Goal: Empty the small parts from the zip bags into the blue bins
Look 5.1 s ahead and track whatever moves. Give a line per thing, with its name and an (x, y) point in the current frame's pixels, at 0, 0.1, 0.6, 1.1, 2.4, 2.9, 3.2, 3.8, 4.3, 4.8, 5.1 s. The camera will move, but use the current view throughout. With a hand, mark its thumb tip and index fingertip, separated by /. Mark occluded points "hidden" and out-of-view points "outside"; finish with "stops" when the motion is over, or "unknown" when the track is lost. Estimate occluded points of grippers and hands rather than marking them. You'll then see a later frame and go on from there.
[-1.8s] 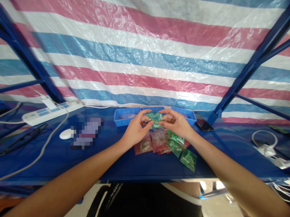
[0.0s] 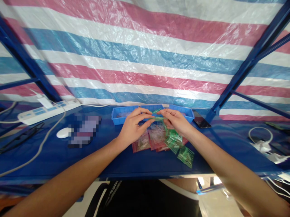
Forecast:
green zip bag: (156, 117) (155, 117) (156, 117) (154, 117) (149, 109) (148, 112) stops
small clear zip bag: hidden hidden hidden hidden hidden hidden hidden (153, 127) (152, 126) (154, 121) (154, 121)
left hand: (152, 121)/(155, 119) (153, 121)/(153, 120) (157, 128)/(155, 109) (154, 120)/(152, 114) (148, 116)/(147, 107) (149, 120)/(150, 114) (151, 121)/(153, 119) (152, 124)/(155, 120) (150, 125)/(153, 123) (154, 124)/(154, 115) (153, 124)/(153, 115)
right hand: (161, 112)/(159, 116) (164, 109)/(159, 114) (160, 115)/(163, 120) (158, 116)/(159, 116) (161, 113)/(158, 119) (158, 123)/(160, 123) (157, 135)/(157, 129) (159, 129)/(155, 127) (157, 130)/(154, 127) (157, 123)/(157, 118) (157, 124)/(157, 116)

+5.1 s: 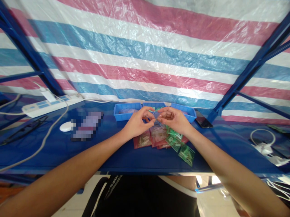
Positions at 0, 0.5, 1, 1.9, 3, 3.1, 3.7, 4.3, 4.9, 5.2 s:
small clear zip bag: (156, 118) (156, 121) (154, 118) (157, 116) (158, 113) (158, 113) (152, 113) hidden hidden hidden
left hand: (155, 121)/(156, 112) (154, 124)/(157, 112) (154, 118)/(153, 105) (148, 116)/(156, 108) (155, 118)/(156, 115) (155, 117)/(155, 115) (151, 113)/(149, 105) (137, 112)/(139, 112) (149, 117)/(154, 116) (150, 118)/(154, 117)
right hand: (159, 121)/(159, 114) (158, 123)/(155, 115) (155, 126)/(153, 118) (162, 114)/(158, 113) (164, 110)/(163, 117) (164, 109)/(162, 114) (158, 118)/(158, 112) (159, 119)/(157, 117) (156, 129)/(152, 130) (156, 130)/(156, 134)

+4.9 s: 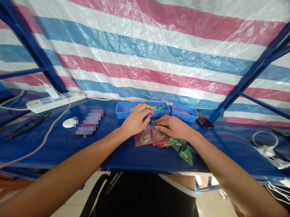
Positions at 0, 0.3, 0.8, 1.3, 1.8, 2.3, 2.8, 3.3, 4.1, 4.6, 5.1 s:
small clear zip bag: (155, 125) (155, 124) (156, 124) (157, 120) (157, 122) (158, 124) (158, 122) (160, 118) (159, 117) (156, 115) (161, 117)
left hand: (150, 116)/(155, 115) (151, 117)/(156, 115) (152, 118)/(156, 117) (156, 120)/(158, 119) (156, 123)/(157, 121) (156, 123)/(155, 124) (156, 122)/(156, 121) (156, 119)/(160, 115) (160, 126)/(162, 111) (157, 118)/(155, 114) (159, 123)/(161, 116)
right hand: (157, 128)/(153, 128) (157, 128)/(157, 133) (158, 125)/(154, 128) (159, 121)/(164, 115) (157, 124)/(159, 116) (159, 126)/(157, 118) (160, 123)/(157, 115) (160, 117)/(161, 112) (161, 116)/(161, 112) (160, 116)/(159, 115) (161, 116)/(161, 111)

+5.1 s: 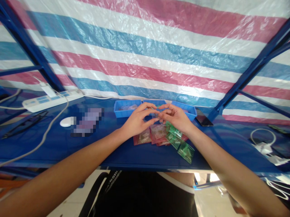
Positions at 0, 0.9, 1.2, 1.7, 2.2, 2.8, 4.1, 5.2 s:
small clear zip bag: hidden (141, 120) (143, 122) (144, 120) (153, 117) (156, 116) (155, 117) (158, 115)
left hand: (157, 121)/(160, 114) (140, 108)/(144, 106) (150, 126)/(150, 120) (146, 124)/(152, 121) (151, 117)/(154, 112) (156, 119)/(155, 111) (154, 121)/(156, 109) (157, 120)/(160, 112)
right hand: (160, 114)/(159, 110) (160, 113)/(158, 111) (159, 114)/(157, 112) (159, 114)/(157, 112) (158, 115)/(158, 112) (158, 120)/(157, 112) (157, 121)/(157, 113) (159, 114)/(160, 107)

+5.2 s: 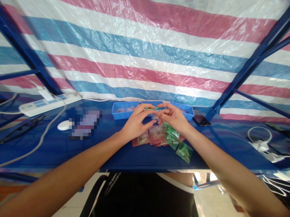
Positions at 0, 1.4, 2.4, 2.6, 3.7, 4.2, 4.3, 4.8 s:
small clear zip bag: hidden hidden hidden hidden (142, 127) (141, 125) (142, 124) (151, 121)
left hand: (155, 122)/(158, 113) (153, 119)/(156, 114) (154, 120)/(156, 115) (150, 115)/(150, 113) (145, 121)/(148, 120) (141, 124)/(148, 123) (140, 123)/(148, 123) (153, 118)/(153, 113)
right hand: (156, 115)/(158, 108) (157, 116)/(157, 110) (156, 116)/(156, 112) (157, 113)/(156, 113) (157, 113)/(156, 113) (156, 114)/(155, 114) (156, 114)/(155, 114) (153, 123)/(152, 115)

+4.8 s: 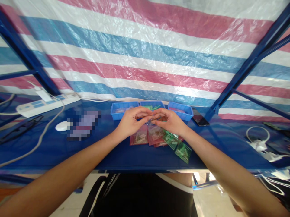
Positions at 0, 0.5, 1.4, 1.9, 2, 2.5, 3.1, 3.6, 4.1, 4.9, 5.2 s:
small clear zip bag: (150, 122) (152, 122) (154, 121) (154, 121) (154, 121) (152, 116) (154, 124) (148, 116) (152, 113) (153, 115) (155, 118)
left hand: (152, 118)/(152, 114) (152, 123)/(153, 112) (150, 125)/(154, 113) (153, 125)/(155, 113) (153, 125)/(155, 113) (152, 120)/(152, 110) (152, 125)/(153, 118) (149, 116)/(148, 110) (150, 114)/(152, 111) (151, 119)/(151, 117) (153, 121)/(153, 115)
right hand: (152, 123)/(151, 116) (154, 122)/(153, 114) (155, 124)/(153, 115) (155, 124)/(154, 114) (155, 122)/(154, 113) (154, 120)/(154, 112) (153, 126)/(153, 115) (158, 117)/(152, 112) (155, 116)/(155, 115) (156, 113)/(154, 113) (155, 117)/(154, 113)

